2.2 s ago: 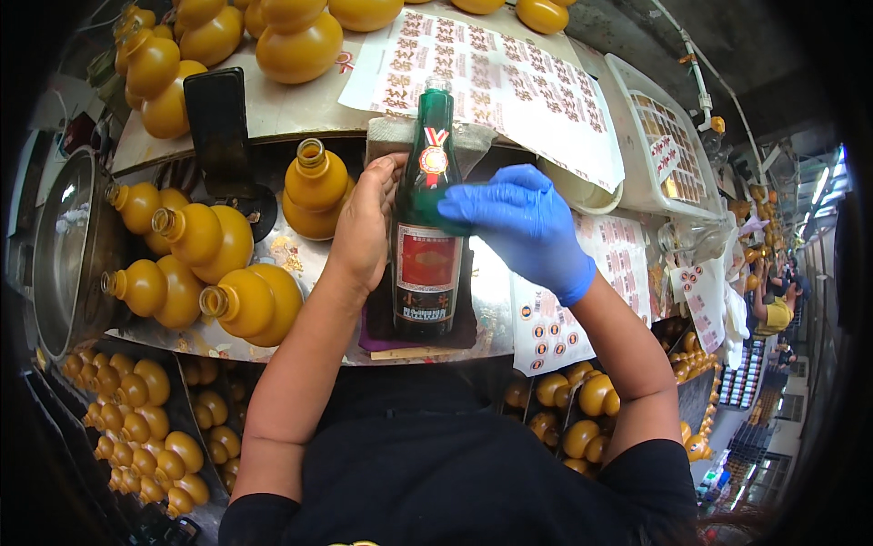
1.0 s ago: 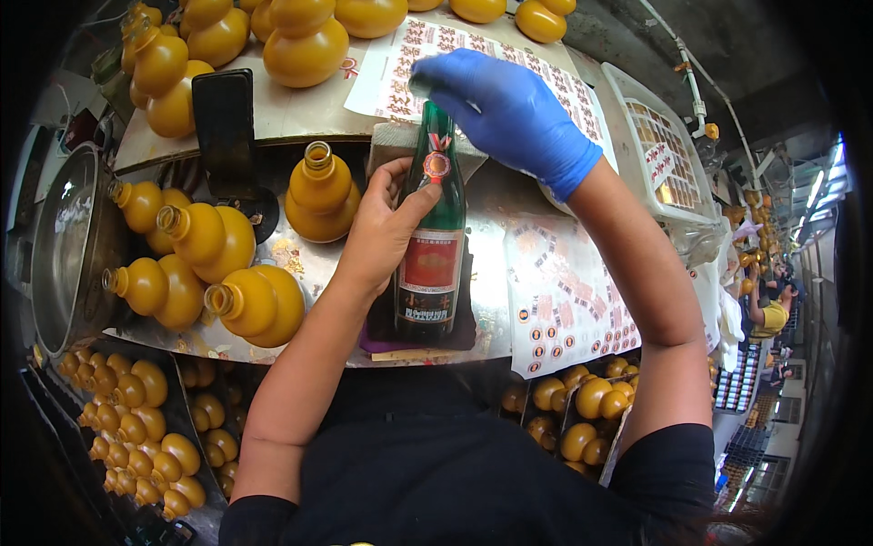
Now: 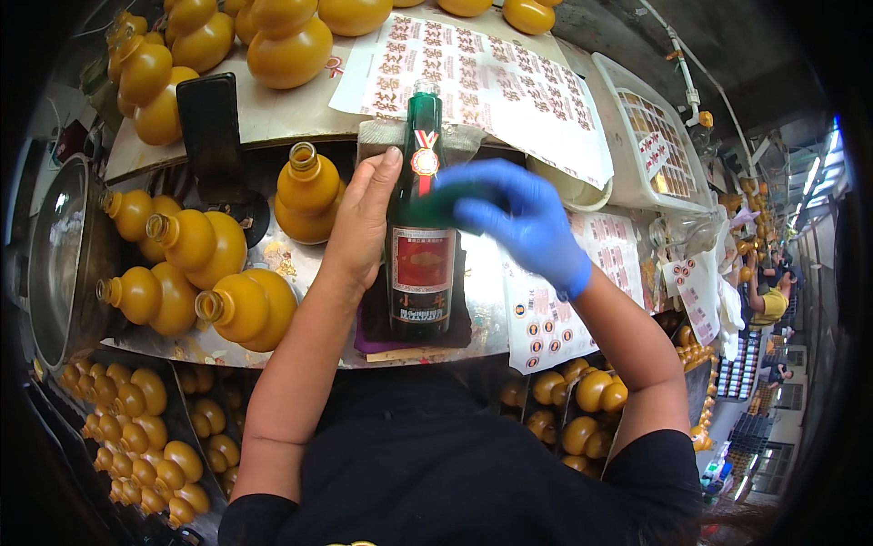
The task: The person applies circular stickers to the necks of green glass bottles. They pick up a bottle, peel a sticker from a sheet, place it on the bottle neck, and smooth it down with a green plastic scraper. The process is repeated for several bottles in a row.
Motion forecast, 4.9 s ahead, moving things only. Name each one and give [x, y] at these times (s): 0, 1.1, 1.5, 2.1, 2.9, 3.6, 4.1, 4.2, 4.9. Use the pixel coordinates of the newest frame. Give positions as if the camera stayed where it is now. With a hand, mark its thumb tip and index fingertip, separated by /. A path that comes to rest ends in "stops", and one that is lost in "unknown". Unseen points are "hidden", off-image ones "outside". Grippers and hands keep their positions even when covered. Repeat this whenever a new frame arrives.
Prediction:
green glass bottle with red label: [423, 225] [678, 475] [669, 497] hidden hidden hidden hidden hidden [684, 499]
green plastic scraper: [443, 205] [691, 477] [686, 492] [601, 510] [263, 429] [308, 484] [373, 507] [393, 491] [432, 364]
green glass bottle with red label: hidden hidden hidden hidden outside outside [202, 424] [239, 388] [403, 200]
left hand: [389, 155]/[411, 160] [511, 344]/[501, 336] [541, 391]/[523, 393] [477, 443]/[485, 426] outside unknown
right hand: [463, 204]/[448, 173] [744, 450]/[740, 426] [722, 479]/[718, 481] [667, 434]/[677, 403] [187, 392]/[177, 371] [240, 458]/[221, 443] [312, 509]/[255, 424] [330, 496]/[286, 408] [401, 304]/[438, 256]

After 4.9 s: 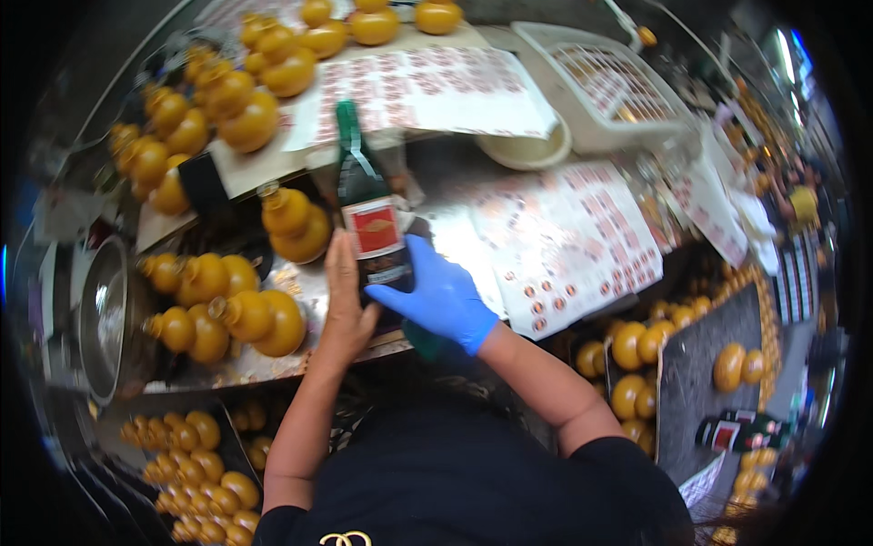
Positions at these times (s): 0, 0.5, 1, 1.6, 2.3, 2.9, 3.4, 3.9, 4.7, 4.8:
green plastic scraper: [426, 340] [603, 161] [615, 134] [628, 101] [640, 173] [607, 210] [575, 185] [490, 261] [471, 217] [471, 216]
green glass bottle with red label: [368, 207] [357, 215] [352, 229] [371, 197] stops
small white sheet of medal stickers: [608, 93] [608, 93] [584, 80] [567, 67] [546, 160] [508, 185] [486, 164] [513, 137] stops
round medal sticker with red ribbon: hidden hidden hidden hidden [511, 167] [454, 180] [386, 178] [396, 214] [405, 156] [406, 156]
left hand: [379, 291]/[347, 230] [389, 291]/[334, 234] [388, 297]/[326, 248] [442, 263]/[383, 184] [489, 173]/[489, 176] [437, 183]/[438, 173] [368, 180]/[375, 171] [379, 211]/[386, 195] [353, 169]/[331, 139] [358, 158]/[329, 122]
right hand: [379, 290]/[408, 245] [600, 119]/[595, 113] [590, 92]/[578, 91] [596, 68]/[586, 62] [572, 130]/[557, 121] [540, 162]/[534, 159] [518, 139]/[517, 143] [403, 219]/[413, 206] [418, 155]/[412, 162] [418, 155]/[412, 161]

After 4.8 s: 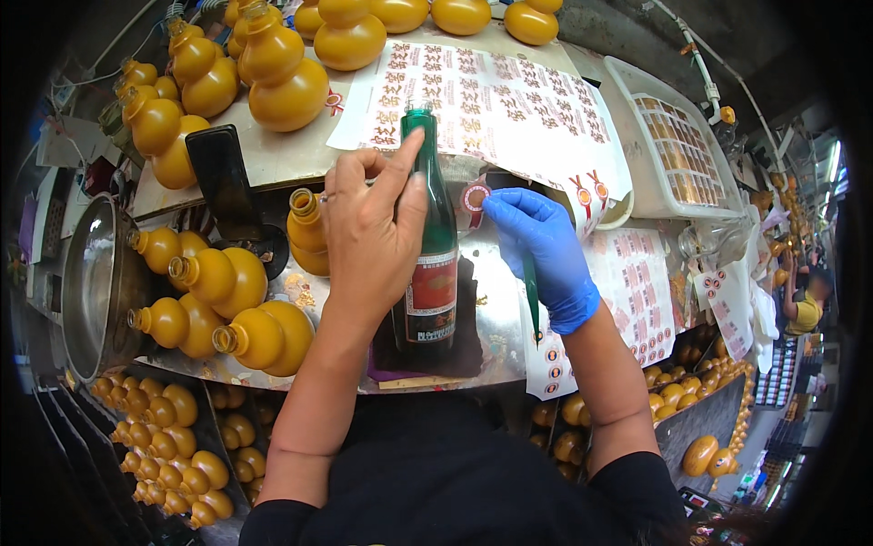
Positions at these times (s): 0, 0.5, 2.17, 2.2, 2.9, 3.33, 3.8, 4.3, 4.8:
green plastic scraper: [532, 292] [512, 284] [480, 292] [480, 292] [483, 295] [489, 280] [488, 291] stops
round medal sticker with red ribbon: [476, 198] [430, 181] [418, 184] [418, 184] [417, 189] [417, 194] [417, 188] stops
left hand: [421, 189]/[394, 131] [418, 204]/[383, 174] [416, 201]/[397, 190] [417, 201]/[397, 190] [416, 206]/[399, 190] [418, 211]/[399, 192] [417, 205]/[399, 190] stops
right hand: [493, 204]/[481, 204] [458, 195]/[440, 197] [460, 231]/[430, 178] [461, 230]/[430, 178] [465, 228]/[428, 179] [459, 205]/[427, 156] [468, 224]/[434, 178] [460, 223]/[429, 176] [457, 219]/[432, 170]

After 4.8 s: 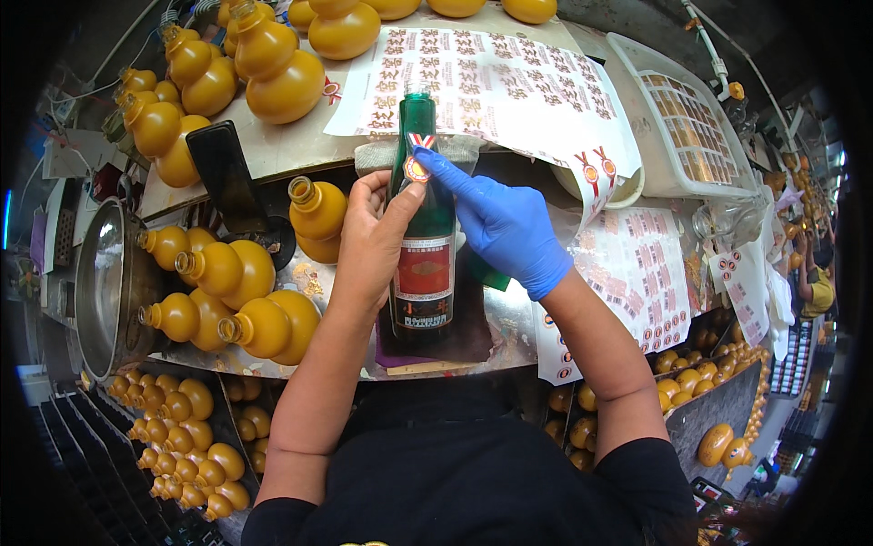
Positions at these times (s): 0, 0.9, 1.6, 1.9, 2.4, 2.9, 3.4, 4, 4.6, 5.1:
green plastic scraper: [490, 272] [482, 269] [440, 127] [449, 139] [446, 92] [444, 97] [457, 140] [418, 89] [434, 106] [439, 132]
left hand: [414, 182]/[402, 172] [417, 182]/[402, 173] [421, 180]/[404, 174] [423, 182]/[404, 172] [400, 181]/[407, 175] [357, 179]/[403, 170] [408, 182]/[406, 172] [418, 190]/[406, 171] [414, 183]/[406, 174] [415, 184]/[404, 173]
right hand: [461, 201]/[431, 151] [452, 187]/[437, 146] [439, 137]/[435, 103] [453, 133]/[461, 100] [448, 111]/[435, 92] [445, 110]/[443, 88] [464, 147]/[469, 124] [426, 112]/[412, 95] [442, 120]/[442, 89] [448, 141]/[451, 115]

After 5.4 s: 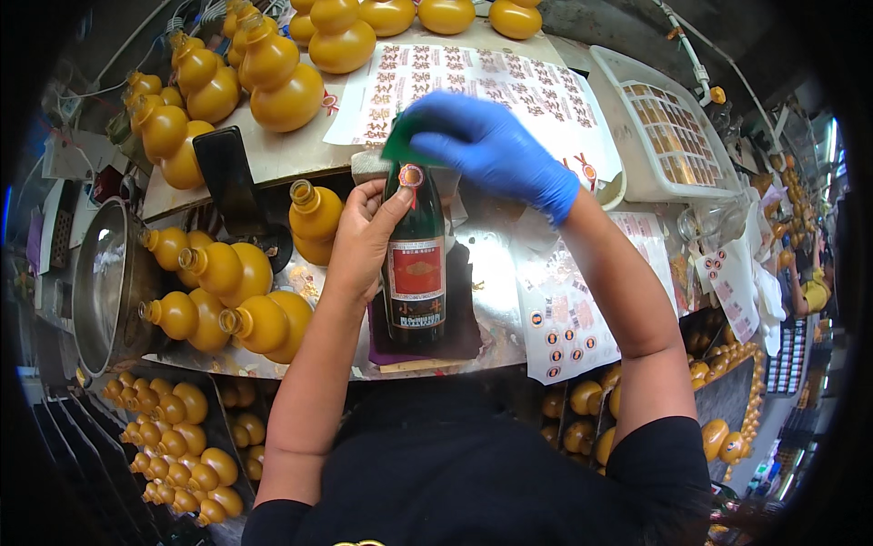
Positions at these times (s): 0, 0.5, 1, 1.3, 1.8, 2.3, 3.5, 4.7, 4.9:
green plastic scraper: [408, 142] [458, 84] [476, 282] [461, 304] [462, 306] [468, 270] [420, 228] [473, 267] [537, 400]
green glass bottle with red label: [415, 229] [417, 231] [411, 241] [397, 250] [399, 251] [408, 236] [423, 236] [387, 264] [463, 325]
round medal sticker with red ribbon: [409, 176] [415, 176] [406, 194] [391, 210] [396, 209] [408, 183] [417, 179] [405, 260] [554, 351]
left hand: [406, 188]/[396, 179] [408, 189]/[398, 183] [394, 176]/[399, 162] [381, 163]/[400, 166] [382, 160]/[405, 166] [401, 177]/[386, 155] [369, 204]/[378, 180] [368, 235]/[382, 201] [411, 311]/[437, 232]
right hand: [428, 132]/[420, 110] [452, 101]/[458, 80] [421, 227]/[416, 208] [412, 250]/[413, 210] [414, 250]/[414, 212] [437, 200]/[427, 204] [448, 235]/[430, 225] [427, 206]/[449, 178] [576, 334]/[587, 299]

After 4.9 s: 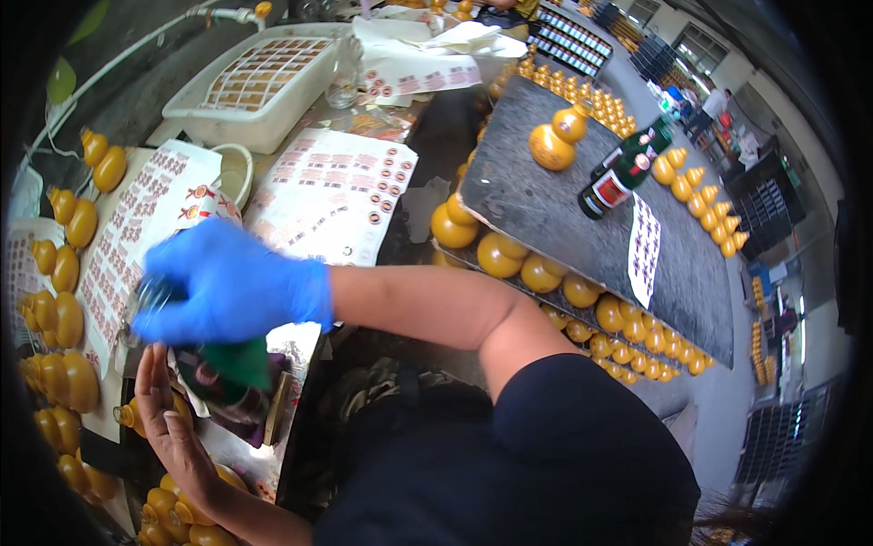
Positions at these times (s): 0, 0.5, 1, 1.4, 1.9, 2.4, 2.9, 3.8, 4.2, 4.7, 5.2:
green plastic scraper: [240, 360] [565, 108] [490, 223] [377, 382] [274, 515] [297, 504] outside [245, 361] [259, 207] [289, 255] [295, 235]
green glass bottle with red label: [213, 374] [542, 131] hidden hidden hidden hidden [532, 134] stops
small white sheet of medal stickers: [207, 205] [207, 205] [207, 205] [207, 205] [207, 205] [207, 205] [207, 205] [207, 205] [212, 217] [254, 338] [243, 325]
round medal sticker with red ribbon: [247, 305] [550, 112] hidden hidden hidden hidden hidden [530, 109] stops
green glass bottle with red label: hidden hidden hidden outside outside outside outside [175, 379] [161, 379] stops
round medal sticker with red ribbon: hidden hidden hidden hidden hidden hidden hidden hidden hidden [227, 321] [162, 338]
left hand: [163, 404]/[146, 355] [229, 431]/[204, 382] [291, 445]/[245, 407] outside outside unknown
right hand: [159, 318]/[177, 285] [546, 54]/[553, 56] [562, 52]/[558, 28] [205, 486]/[199, 470] outside [249, 534]/[248, 534] outside [180, 345]/[181, 331] [219, 193]/[217, 196] [230, 292]/[226, 299] [231, 267]/[229, 270]

